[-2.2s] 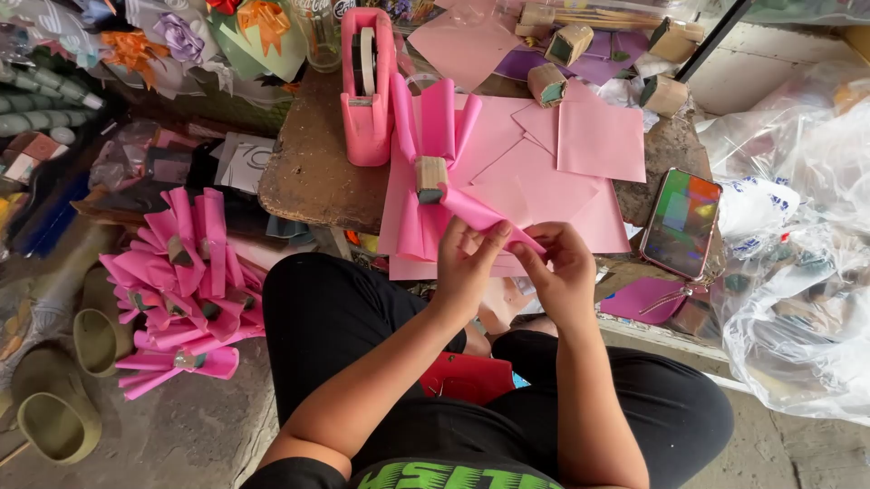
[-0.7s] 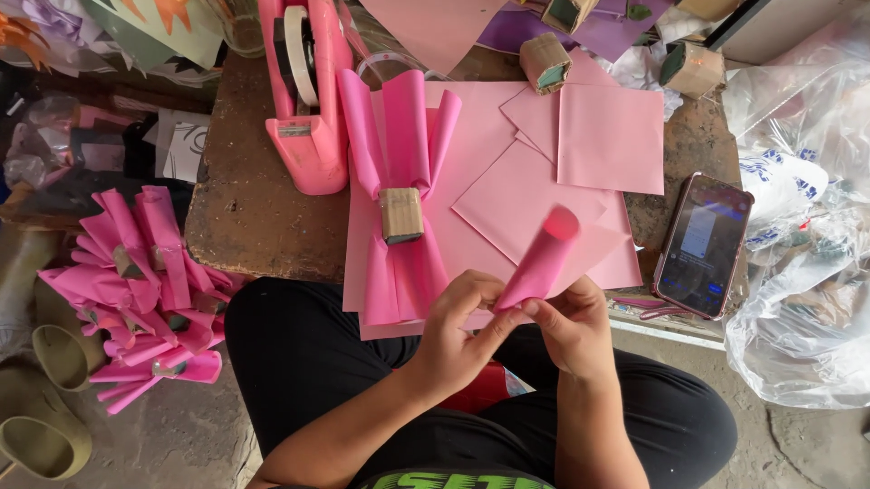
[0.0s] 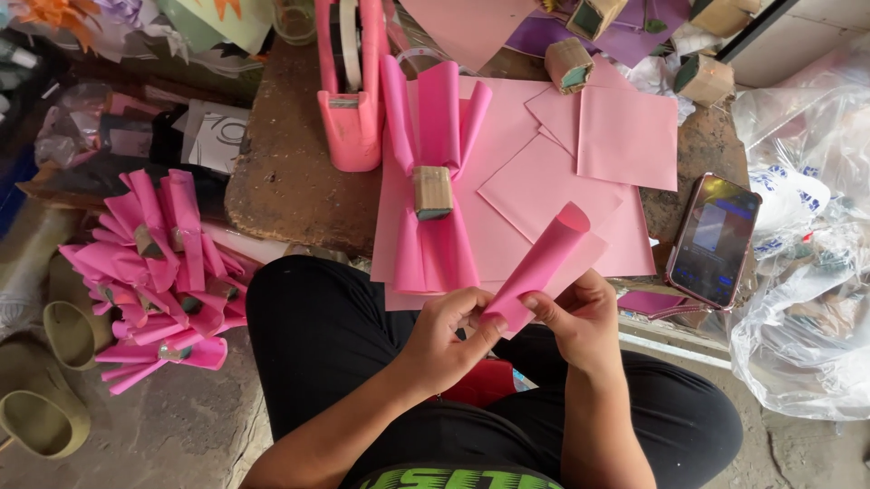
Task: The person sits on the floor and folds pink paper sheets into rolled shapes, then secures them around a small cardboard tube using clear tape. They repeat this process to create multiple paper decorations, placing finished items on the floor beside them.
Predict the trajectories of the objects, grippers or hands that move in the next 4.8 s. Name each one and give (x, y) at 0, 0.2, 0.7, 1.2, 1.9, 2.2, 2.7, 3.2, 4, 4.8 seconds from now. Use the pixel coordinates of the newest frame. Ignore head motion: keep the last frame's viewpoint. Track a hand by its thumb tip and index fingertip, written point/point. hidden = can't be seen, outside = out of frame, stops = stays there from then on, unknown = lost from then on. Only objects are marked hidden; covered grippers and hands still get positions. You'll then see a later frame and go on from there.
pink paper bouquet wrap with cardboard tube: (432, 189) (432, 189) (432, 189) (445, 173) (484, 315) (481, 323) (478, 324) (477, 320) (474, 313) (470, 347)
pink paper square: (546, 268) (528, 276) (436, 282) (369, 265) (441, 258) (439, 256) (435, 254) (439, 254) (438, 255) (440, 275)
left hand: (512, 320)/(510, 319) (490, 328)/(488, 325) (423, 339)/(422, 329) (378, 315)/(378, 311) (460, 308)/(460, 312) (457, 307)/(460, 310) (457, 305)/(461, 307) (456, 306)/(460, 304) (455, 311)/(453, 298) (441, 343)/(441, 339)
right hand: (526, 299)/(543, 282) (510, 307)/(523, 288) (508, 213)/(497, 213) (464, 164)/(475, 175) (498, 314)/(495, 295) (479, 323)/(485, 297) (475, 325)/(483, 297) (479, 319)/(488, 297) (473, 319)/(489, 298) (485, 349)/(497, 303)

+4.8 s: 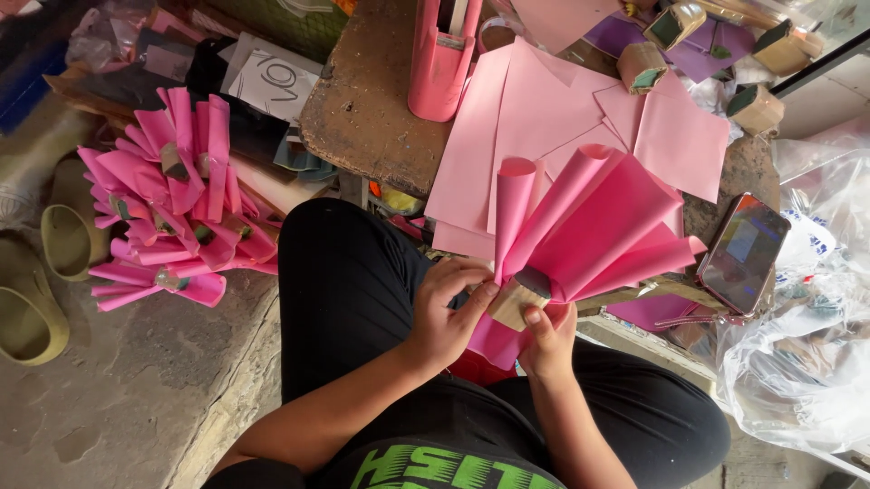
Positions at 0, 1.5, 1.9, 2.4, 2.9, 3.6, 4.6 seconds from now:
pink paper bouquet wrap with cardboard tube: (523, 292) (463, 177) (471, 167) (476, 157) (476, 161) (455, 142) (447, 188)
strip of clear tape: hidden hidden outside (478, 97) (499, 202) (489, 174) (457, 105)
left hand: (500, 281)/(498, 279) (454, 187)/(449, 160) (457, 176)/(452, 151) (464, 179)/(457, 143) (475, 176)/(465, 139) (450, 156)/(444, 117) (444, 202)/(447, 168)
right hand: (526, 305)/(538, 268) (452, 30)/(472, 23) outside/(463, 21) (497, 248)/(487, 275) (511, 228)/(503, 243) (493, 173)/(490, 173) (448, 42)/(452, 52)

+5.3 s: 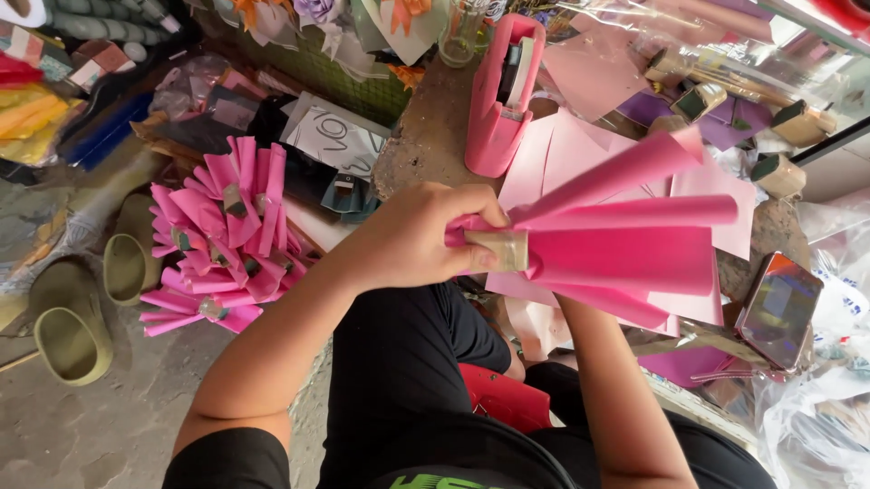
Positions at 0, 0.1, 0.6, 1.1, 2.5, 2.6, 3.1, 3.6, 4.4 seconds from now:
pink paper bouquet wrap with cardboard tube: (506, 250) (505, 242) (550, 244) (583, 265) (548, 293) (539, 292) (405, 176) (416, 173) (418, 173)
pink paper square: (648, 245) (648, 245) (648, 245) (648, 245) (648, 245) (648, 245) (643, 227) (621, 230) (628, 223)
left hand: (498, 270)/(501, 229) (495, 261)/(493, 224) (538, 263)/(546, 231) (580, 288)/(578, 272) (558, 333)/(558, 265) (551, 320)/(545, 277) (423, 180)/(363, 149) (439, 189)/(371, 131) (591, 278)/(588, 249)
right hand: (507, 212)/(522, 221) (509, 244)/(528, 254) (544, 282)/(552, 285) (606, 316)/(595, 297) (552, 327)/(565, 301) (548, 327)/(555, 297) (622, 276)/(635, 259) (617, 278)/(612, 280) (610, 276)/(611, 272)

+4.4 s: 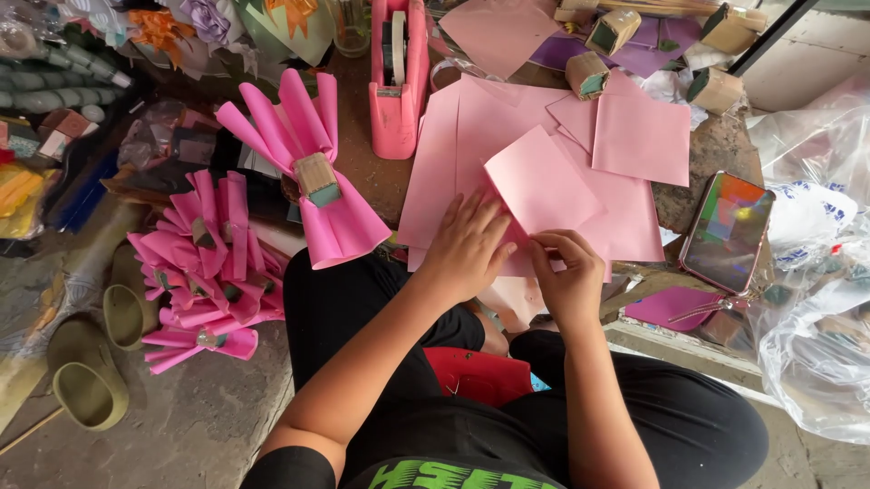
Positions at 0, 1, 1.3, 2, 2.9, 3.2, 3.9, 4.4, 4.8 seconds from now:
pink paper bouquet wrap with cardboard tube: (315, 177) (315, 177) (315, 177) (315, 177) (315, 177) (317, 176) (453, 269) (463, 276) (466, 274)
pink paper square: (542, 183) (481, 224) (456, 229) (462, 240) (447, 256) (465, 243) (501, 223) (504, 221) (496, 217)
left hand: (516, 246)/(510, 218) (499, 266)/(491, 254) (497, 264)/(486, 244) (497, 263)/(508, 255) (403, 225)/(402, 186) (308, 180)/(253, 168) (441, 281)/(426, 270) (461, 285)/(439, 269) (465, 282)/(437, 263)
right hand: (534, 241)/(533, 236) (558, 247)/(569, 250) (512, 262)/(510, 268) (504, 272)/(497, 275) (471, 297)/(478, 289) (480, 281)/(487, 274) (482, 263)/(493, 262) (478, 261)/(489, 262) (487, 263)/(481, 261)

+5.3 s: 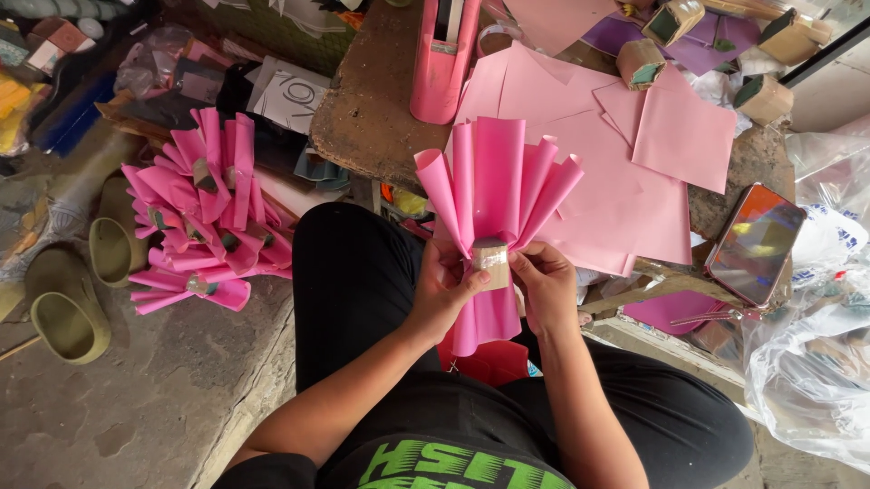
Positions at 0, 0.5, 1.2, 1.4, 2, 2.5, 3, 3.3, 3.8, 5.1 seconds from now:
pink paper bouquet wrap with cardboard tube: (489, 259) (441, 229) (365, 131) (377, 143) (391, 142) (400, 176) (402, 174) (417, 157) (404, 184) (578, 221)
pink paper square: (549, 201) (485, 143) hidden hidden hidden hidden hidden hidden hidden hidden
left hand: (493, 272)/(465, 248) (457, 254)/(416, 207) (438, 54)/(436, 49) (458, 31)/(453, 40) (473, 113)/(461, 101) (376, 235)/(354, 242) (373, 192)/(356, 175) (401, 179)/(396, 157) (427, 119)/(425, 106) (566, 244)/(555, 241)
right hand: (507, 252)/(511, 250) (434, 283)/(462, 224) (407, 178)/(421, 161) (420, 178)/(424, 175) (413, 178)/(433, 156) (400, 200)/(416, 164) (391, 207)/(420, 170) (394, 192)/(426, 151) (389, 222)/(417, 180) (557, 236)/(597, 231)

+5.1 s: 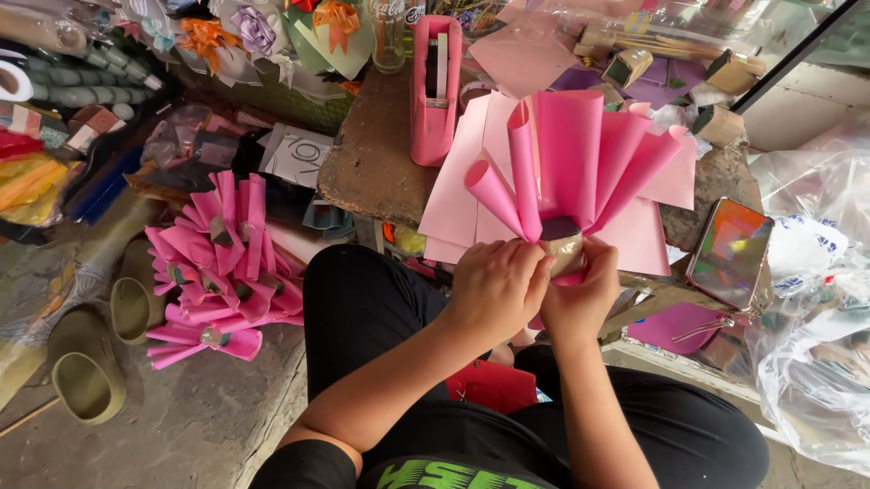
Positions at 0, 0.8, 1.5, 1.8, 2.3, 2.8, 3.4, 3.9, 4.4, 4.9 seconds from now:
pink paper bouquet wrap with cardboard tube: (560, 242) (551, 246) (498, 212) (500, 169) stops
pink paper square: (572, 199) (572, 199) (572, 199) (564, 207) (578, 231) (577, 242) (542, 216) (521, 233) (527, 258) (466, 273)
left hand: (549, 261)/(540, 260) (554, 280)/(546, 263) (514, 198)/(480, 141) (515, 142)/(493, 103) (563, 233)/(572, 229) (569, 229)/(575, 227) (570, 232)/(555, 213) (539, 247)/(528, 233) (495, 311)/(490, 279) (446, 317)/(442, 304)
right hand: (545, 258)/(580, 250) (570, 261)/(576, 251) (527, 257)/(544, 218) (577, 253)/(569, 243) (594, 246)/(608, 233) (587, 251)/(594, 235) (576, 249)/(577, 249) (547, 273)/(554, 272) (494, 293)/(506, 271) (517, 159)/(523, 183)

